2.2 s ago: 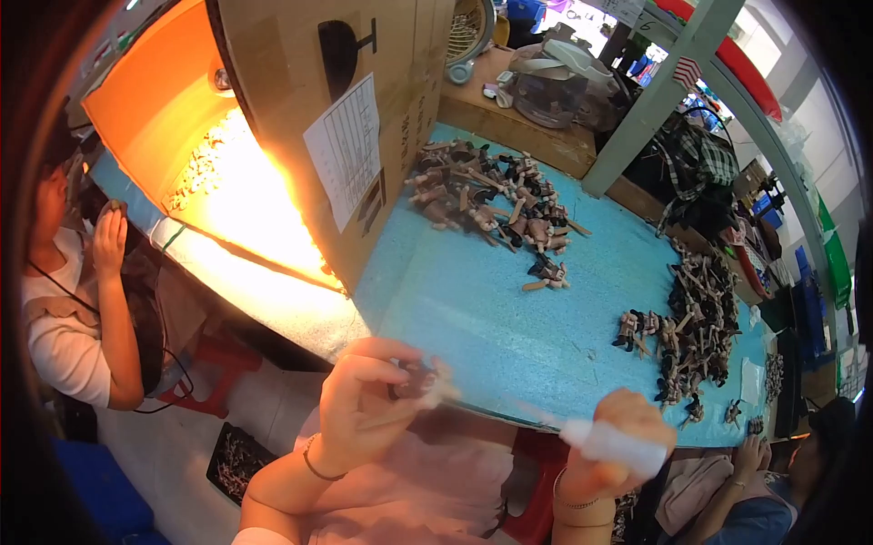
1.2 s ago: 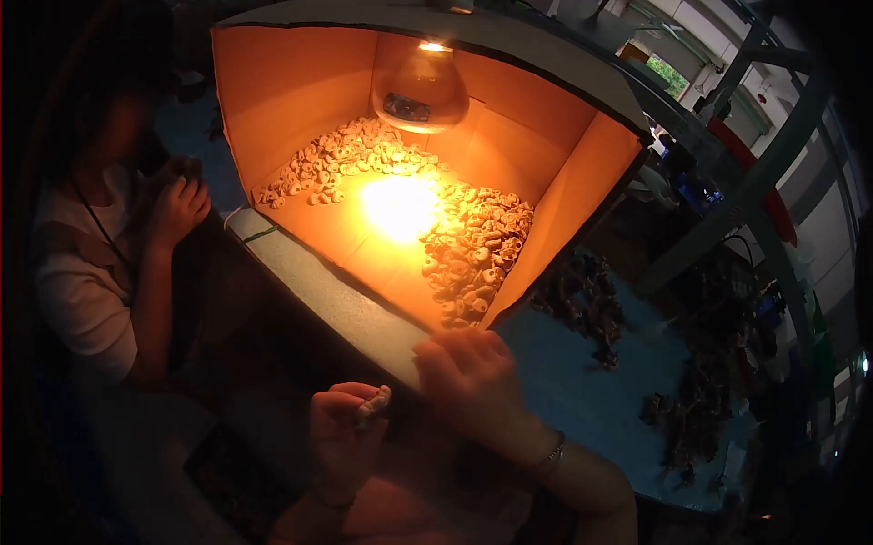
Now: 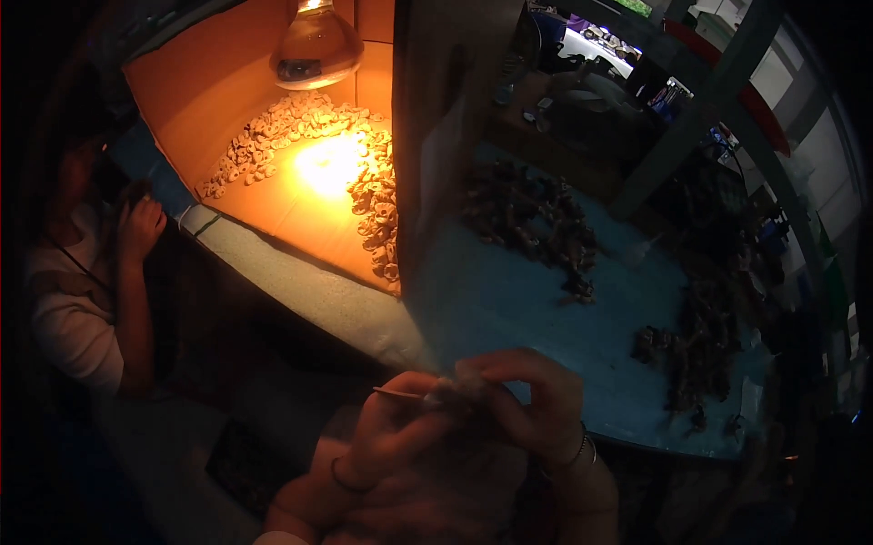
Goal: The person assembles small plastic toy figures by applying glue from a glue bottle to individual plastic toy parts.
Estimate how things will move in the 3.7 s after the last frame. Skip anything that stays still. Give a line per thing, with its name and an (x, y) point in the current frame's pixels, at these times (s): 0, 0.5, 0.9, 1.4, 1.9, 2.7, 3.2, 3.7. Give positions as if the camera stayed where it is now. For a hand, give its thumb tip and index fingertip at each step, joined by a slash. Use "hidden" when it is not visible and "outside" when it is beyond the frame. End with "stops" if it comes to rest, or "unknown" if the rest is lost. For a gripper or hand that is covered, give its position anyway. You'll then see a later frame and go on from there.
brown plastic toy figure with sword: (447, 399) (476, 411) (464, 399) (464, 388) (467, 379) (480, 373) (534, 411) (527, 408)
small beige plastic toy part: (468, 383) (491, 396) (474, 385) (471, 370) (476, 363) hidden hidden hidden
left hand: (438, 425)/(449, 387) (465, 435)/(468, 408) (461, 427)/(459, 398) (456, 401)/(449, 377) (459, 393)/(454, 371) (466, 390)/(461, 370) (501, 398)/(517, 373) (542, 457)/(517, 365)
right hand: (482, 388)/(482, 369) (501, 404)/(505, 390) (494, 394)/(496, 376) (488, 397)/(492, 381) (503, 382)/(505, 367) (473, 397)/(500, 351) (522, 463)/(528, 372) (509, 455)/(526, 368)

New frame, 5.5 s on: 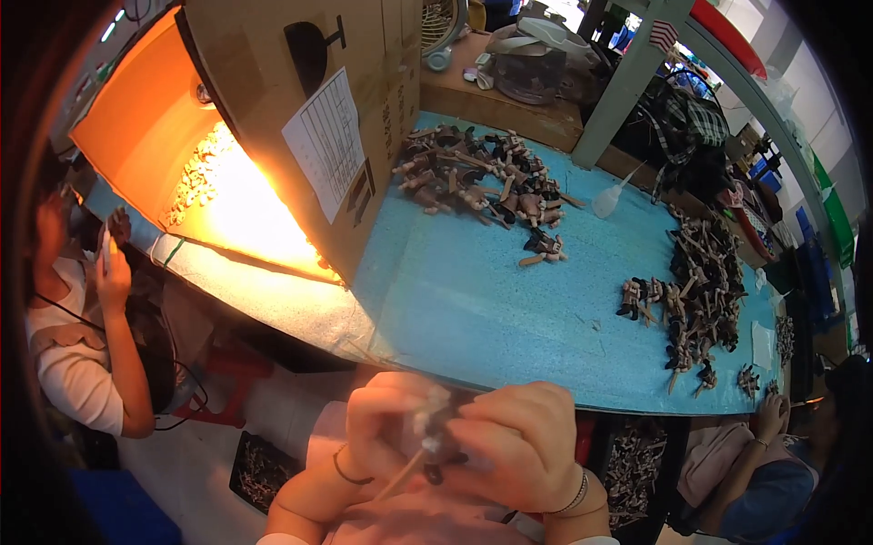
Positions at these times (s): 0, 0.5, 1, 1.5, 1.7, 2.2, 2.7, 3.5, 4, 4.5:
white plastic glue bottle: (607, 200) (607, 200) (607, 200) (607, 200) (607, 200) (627, 220) (602, 326) (597, 461) (582, 461) (592, 468)
brown plastic toy figure with sword: (439, 436) (486, 392) (587, 338) (724, 268) hidden hidden hidden hidden hidden hidden
brown plastic toy figure with sword: hidden hidden hidden hidden hidden (499, 255) (446, 305) (432, 382) stops
left hand: (441, 480)/(415, 404) (483, 445)/(451, 346) (520, 422)/(514, 350) (515, 238)/(522, 216) (527, 193)/(533, 175) (484, 263)/(497, 239) (452, 320)/(439, 294) (424, 382)/(405, 388) (417, 384)/(407, 390) (416, 381)/(404, 388)
right hand: (444, 463)/(455, 419) (480, 425)/(487, 363) (619, 350)/(618, 338) (717, 260)/(730, 252) (616, 223)/(635, 209) (605, 221)/(613, 218) (588, 336)/(597, 319) (575, 499)/(612, 443) (558, 494)/(597, 443) (566, 505)/(604, 447)

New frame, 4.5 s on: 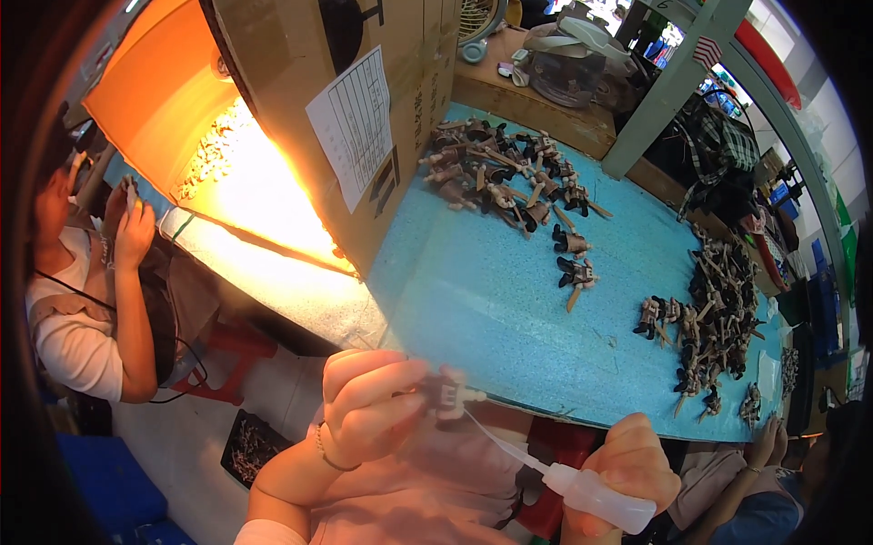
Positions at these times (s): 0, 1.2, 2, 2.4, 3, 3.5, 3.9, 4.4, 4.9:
white plastic glue bottle: (602, 499) (597, 498) (611, 484) (601, 483) (632, 263) (619, 225) stops
brown plastic toy figure with sword: (443, 395) (434, 392) (436, 400) (435, 403) (401, 388) (317, 372) (276, 394) (255, 384) (260, 376)
left hand: (427, 388)/(414, 398) (431, 393)/(402, 385) (434, 402)/(404, 388) (431, 406)/(407, 394) (413, 401)/(374, 382) (341, 381)/(298, 367) (293, 393)/(247, 397) (264, 396)/(235, 385) (269, 388)/(241, 377)
right hand: (570, 532)/(614, 475) (571, 536)/(609, 468) (591, 523)/(625, 456) (571, 524)/(615, 456) (626, 264)/(627, 257) (655, 231)/(681, 214) (299, 185)/(304, 185) (318, 168)/(326, 169) (282, 206)/(282, 206)

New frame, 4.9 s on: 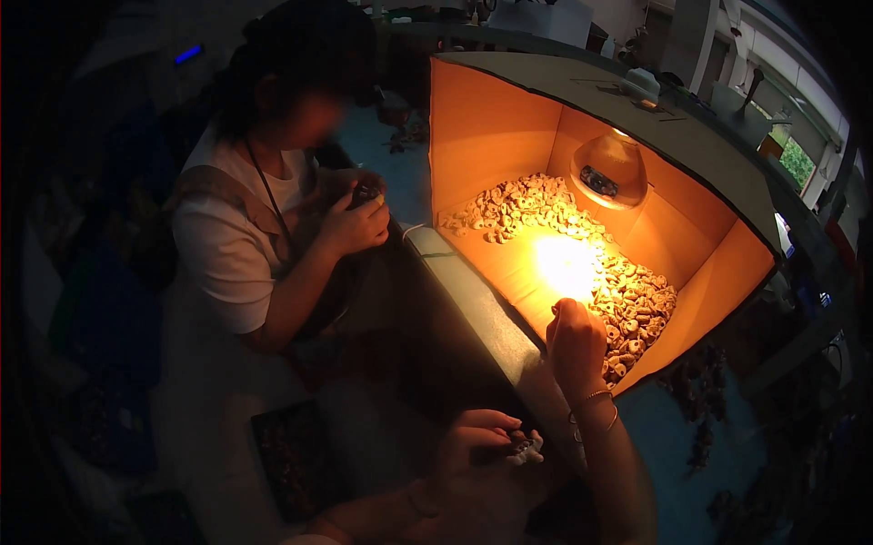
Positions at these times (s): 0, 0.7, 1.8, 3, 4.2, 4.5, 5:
brown plastic toy figure with sword: (520, 446) (580, 475) (625, 505) (628, 490) (628, 479) (642, 497) (635, 510)
small beige plastic toy part: hidden (631, 447) (642, 492) (642, 479) (638, 468) hidden hidden
left hand: (515, 456)/(503, 438) (583, 484)/(573, 464) (602, 523)/(620, 496) (612, 501)/(618, 485) (622, 491)/(621, 474) (619, 501)/(635, 477) (618, 492)/(634, 484)
right hand: (561, 317)/(562, 317) (646, 448)/(649, 437) (646, 503)/(656, 492) (637, 505)/(654, 489) (615, 498)/(653, 473) (617, 516)/(657, 476) (609, 539)/(649, 486)

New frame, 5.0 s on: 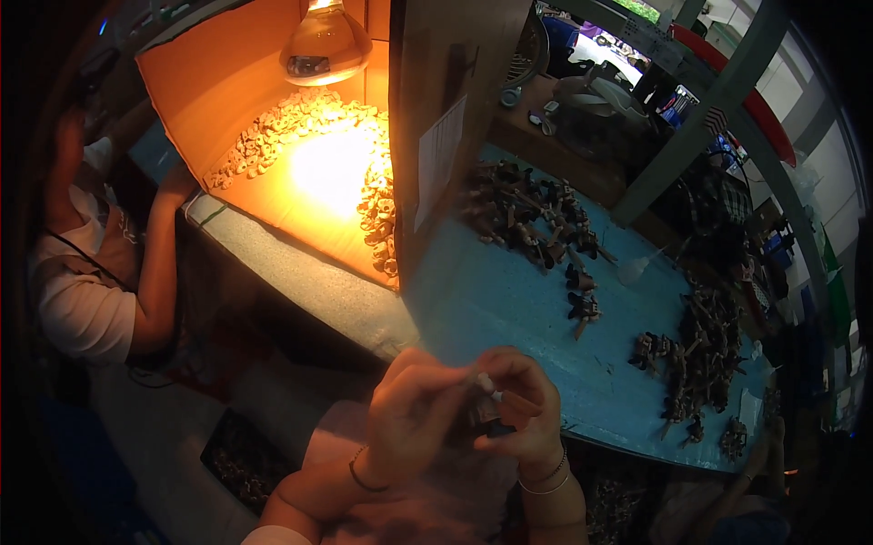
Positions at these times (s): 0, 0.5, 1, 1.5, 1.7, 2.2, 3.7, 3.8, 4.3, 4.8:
white plastic glue bottle: (632, 270) (632, 270) (632, 270) (632, 270) (632, 270) (632, 270) (616, 360) (636, 387) (612, 470) (606, 472)
brown plastic toy figure with sword: (484, 406) (486, 404) (497, 398) (505, 409) (520, 408) (727, 340) hidden hidden hidden hidden
brown plastic toy figure with sword: (584, 308) (584, 308) (584, 308) (584, 308) (584, 308) (584, 308) (471, 358) (477, 365) (484, 383) (486, 385)
left hand: (451, 389)/(462, 374) (497, 464)/(473, 365) (491, 441)/(465, 360) (482, 452)/(472, 373) (496, 443)/(500, 372) (576, 319)/(589, 306) (471, 371)/(467, 345) (470, 378)/(459, 361) (472, 389)/(461, 380) (471, 388)/(459, 382)
right hand: (469, 451)/(488, 370) (463, 440)/(490, 357) (501, 431)/(504, 360) (491, 439)/(507, 376) (518, 447)/(534, 383) (723, 330)/(743, 331) (617, 364)/(613, 350) (638, 391)/(631, 366) (584, 501)/(624, 450) (577, 502)/(613, 451)

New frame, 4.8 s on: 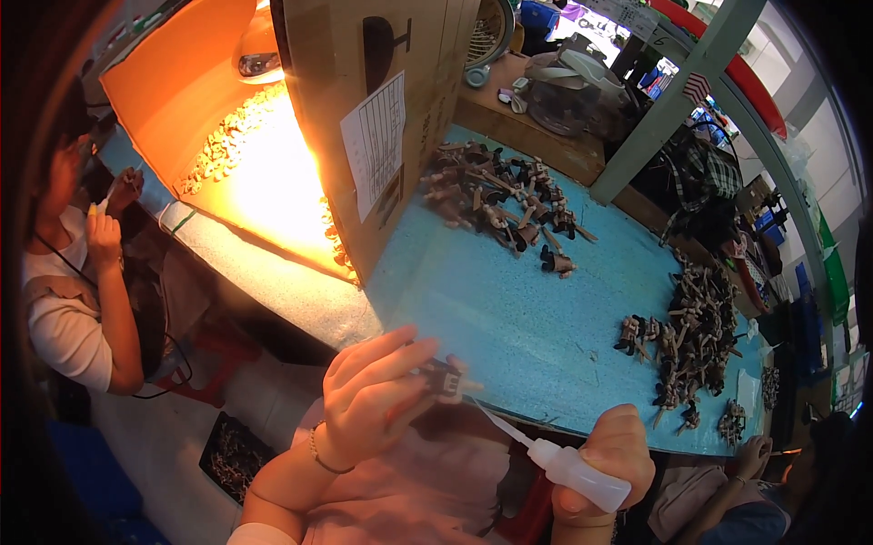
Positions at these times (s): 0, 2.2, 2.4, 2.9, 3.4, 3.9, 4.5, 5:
white plastic glue bottle: (581, 476) (589, 465) (589, 465) (605, 452) (625, 251) hidden hidden hidden
brown plastic toy figure with sword: (443, 381) (428, 380) (427, 382) (423, 377) (370, 376) (253, 359) (240, 354) (235, 358)
left hand: (432, 383)/(412, 379) (425, 409)/(400, 375) (425, 409)/(401, 377) (420, 399)/(398, 369) (372, 396)/(360, 360) (256, 367)/(246, 341) (242, 366)/(228, 349) (233, 368)/(229, 352)
right hand: (544, 510)/(589, 451) (565, 515)/(599, 445) (557, 515)/(597, 443) (585, 481)/(600, 429) (614, 248)/(626, 249) (285, 294)/(273, 280) (324, 164)/(331, 166) (290, 171)/(291, 173)

